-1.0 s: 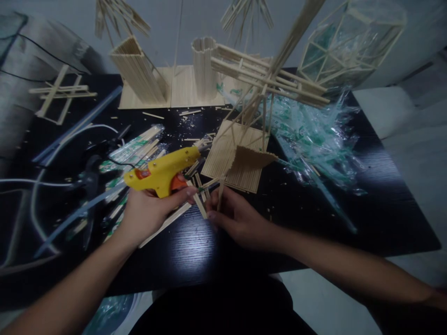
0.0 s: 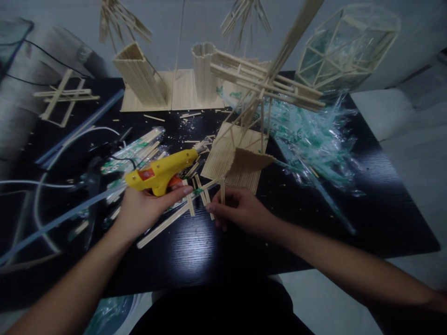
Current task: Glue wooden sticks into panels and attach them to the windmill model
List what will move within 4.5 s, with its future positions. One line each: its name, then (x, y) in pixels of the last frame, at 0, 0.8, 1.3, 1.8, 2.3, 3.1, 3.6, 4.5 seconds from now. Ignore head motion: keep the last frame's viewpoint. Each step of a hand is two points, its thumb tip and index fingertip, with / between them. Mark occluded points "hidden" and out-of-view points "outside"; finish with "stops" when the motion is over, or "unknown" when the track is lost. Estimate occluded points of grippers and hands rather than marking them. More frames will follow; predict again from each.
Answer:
yellow hot glue gun: (162, 172) (171, 181) (144, 167) (127, 156) (145, 164) (172, 176) (158, 188) (165, 200)
short wooden stick pair: (190, 202) (203, 209) (198, 196) (187, 182) (198, 193) (206, 210) (215, 197) (210, 203)
short wooden stick pair: (223, 195) (210, 206) (202, 213) stops
left hand: (190, 188)/(177, 183) (199, 196)/(191, 193) (185, 185)/(170, 179) (173, 174)/(154, 165) (184, 184)/(167, 174) (191, 189)/(186, 194) (158, 195)/(164, 198) (167, 210)/(172, 203)
right hand: (202, 208)/(214, 212) (196, 226)/(219, 241) (204, 209)/(219, 224) (211, 197)/(212, 203) (204, 207)/(214, 212) (205, 221)/(206, 212) (214, 194)/(214, 192) (212, 206)/(209, 185)

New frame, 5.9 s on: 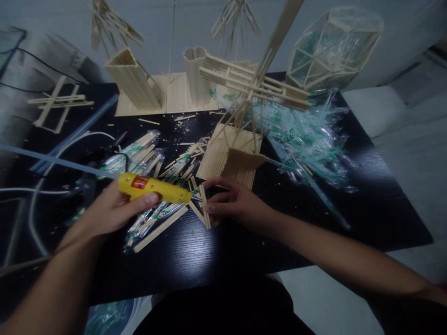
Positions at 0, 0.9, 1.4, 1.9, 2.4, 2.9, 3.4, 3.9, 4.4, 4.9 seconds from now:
yellow hot glue gun: (155, 189) (148, 177) (156, 167) (162, 168) (161, 173) stops
short wooden stick pair: (205, 207) (205, 210) (214, 213) (215, 205) (215, 201) (215, 200) (217, 198) (214, 203) (212, 206) (211, 208)
short wooden stick pair: (198, 213) (198, 213) (198, 213) (198, 213) (198, 213) (203, 216) (203, 220) (198, 205) (204, 207) (206, 209)
left hand: (161, 199)/(161, 196) (157, 181)/(150, 190) (168, 174)/(150, 195) (166, 174)/(149, 191) (204, 226)/(184, 208) (204, 222)/(194, 203) (196, 216)/(200, 217) (203, 204)/(195, 214) (209, 207)/(202, 217) (209, 210)/(203, 219)
right hand: (206, 211)/(204, 189) (206, 214)/(202, 190) (212, 219)/(212, 206) (215, 211)/(216, 201) (215, 206)/(216, 198) (215, 207)/(216, 197) (216, 205)/(218, 196) (213, 210)/(217, 202) (211, 216)/(213, 204) (210, 219)/(212, 206)

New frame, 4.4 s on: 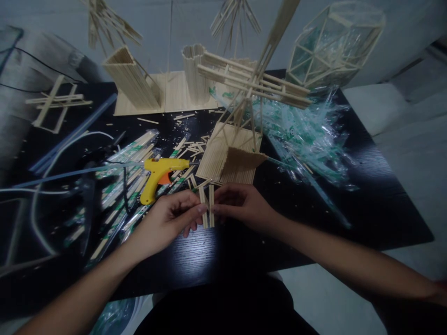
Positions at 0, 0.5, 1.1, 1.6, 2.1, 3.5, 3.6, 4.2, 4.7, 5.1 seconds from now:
short wooden stick pair: (203, 207) (205, 208) (206, 208) (206, 208) (206, 210) (208, 212) stops
left hand: (209, 206)/(202, 217) (209, 209)/(202, 218) (212, 211)/(204, 218) (205, 223)/(200, 186) (207, 232)/(206, 187) (209, 232)/(210, 190) (210, 232)/(210, 190) (211, 231)/(210, 190) (211, 232)/(210, 189) (212, 235)/(208, 191)
right hand: (211, 215)/(212, 204) (209, 218)/(212, 205) (209, 219)/(211, 205) (211, 219)/(212, 205) (211, 221)/(212, 208) (211, 211)/(207, 206) (212, 210)/(206, 204) (212, 210)/(206, 203) (213, 210)/(206, 203) (214, 214)/(204, 208)

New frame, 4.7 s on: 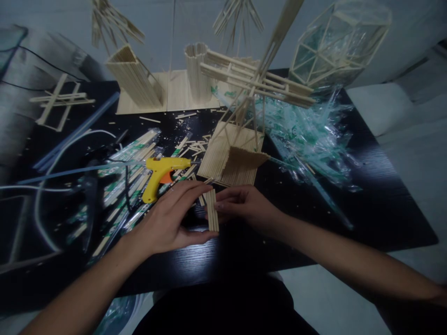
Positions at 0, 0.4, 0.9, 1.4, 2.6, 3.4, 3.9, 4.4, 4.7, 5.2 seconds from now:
short wooden stick pair: (214, 210) (214, 212) (214, 212) (213, 211) (213, 208) (211, 206) (206, 209) (203, 204) stops
short wooden stick pair: (210, 211) (209, 213) (209, 213) (209, 212) (209, 209) (207, 208) (203, 213) (200, 208) stops
left hand: (212, 231)/(211, 188) (212, 234)/(210, 190) (213, 232)/(208, 189) (211, 232)/(207, 190) (212, 228)/(208, 186) (203, 213)/(202, 182) (190, 198)/(191, 203) (185, 191)/(185, 197) stops
right hand: (214, 209)/(207, 202) (215, 213)/(205, 207) (212, 213)/(206, 211) (212, 212)/(207, 212) (212, 210)/(205, 215) (210, 215)/(206, 215) (208, 221)/(205, 222) (206, 224)/(209, 228) (207, 223)/(211, 228) (208, 223)/(213, 228)

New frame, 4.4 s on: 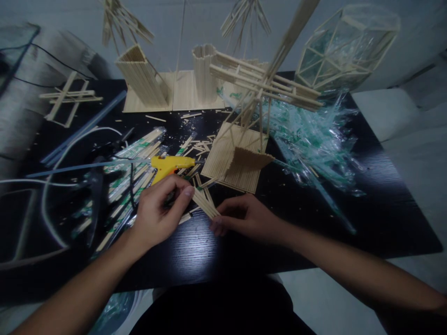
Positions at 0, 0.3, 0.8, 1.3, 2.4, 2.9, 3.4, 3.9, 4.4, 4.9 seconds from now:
short wooden stick pair: (207, 203) (207, 204) (208, 204) (200, 198) (208, 207) (209, 207) (209, 208) (209, 208) (209, 208) (215, 223)
short wooden stick pair: (204, 207) (204, 208) (205, 208) (197, 202) (205, 211) (206, 211) (206, 212) (206, 212) (206, 211) (212, 225)
left hand: (189, 190)/(189, 196) (189, 190)/(188, 197) (191, 190)/(190, 199) (183, 182)/(182, 191) (193, 195)/(193, 201) (195, 195)/(195, 201) (194, 196)/(195, 202) (195, 196)/(195, 203) (196, 195)/(195, 202) (204, 208)/(207, 211)
right hand: (210, 223)/(212, 227) (211, 222)/(214, 227) (212, 222)/(217, 227) (210, 229)/(210, 225) (208, 231)/(215, 233) (209, 231)/(219, 234) (208, 232)/(218, 235) (208, 233)/(219, 235) (208, 231)/(219, 235) (208, 235)/(216, 232)

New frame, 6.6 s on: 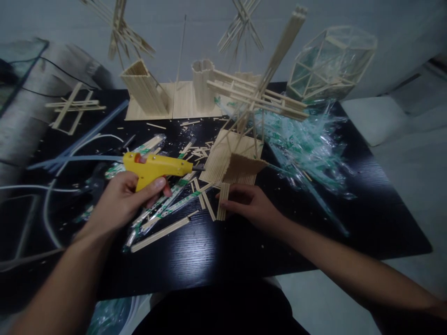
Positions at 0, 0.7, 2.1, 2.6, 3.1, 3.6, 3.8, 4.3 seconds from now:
yellow hot glue gun: (155, 168) hidden (178, 201) (178, 197) (177, 193) (173, 188) (171, 186) (169, 180)
short wooden stick pair: (225, 202) (227, 202) (225, 205) (225, 206) (225, 208) (224, 210) stops
short wooden stick pair: (221, 202) (224, 201) (222, 205) (221, 206) (221, 209) (221, 210) stops
right hand: (220, 206)/(218, 200) (225, 204)/(223, 189) (223, 207)/(225, 186) (224, 210)/(224, 187) (224, 212)/(223, 188) (222, 214)/(222, 190) stops

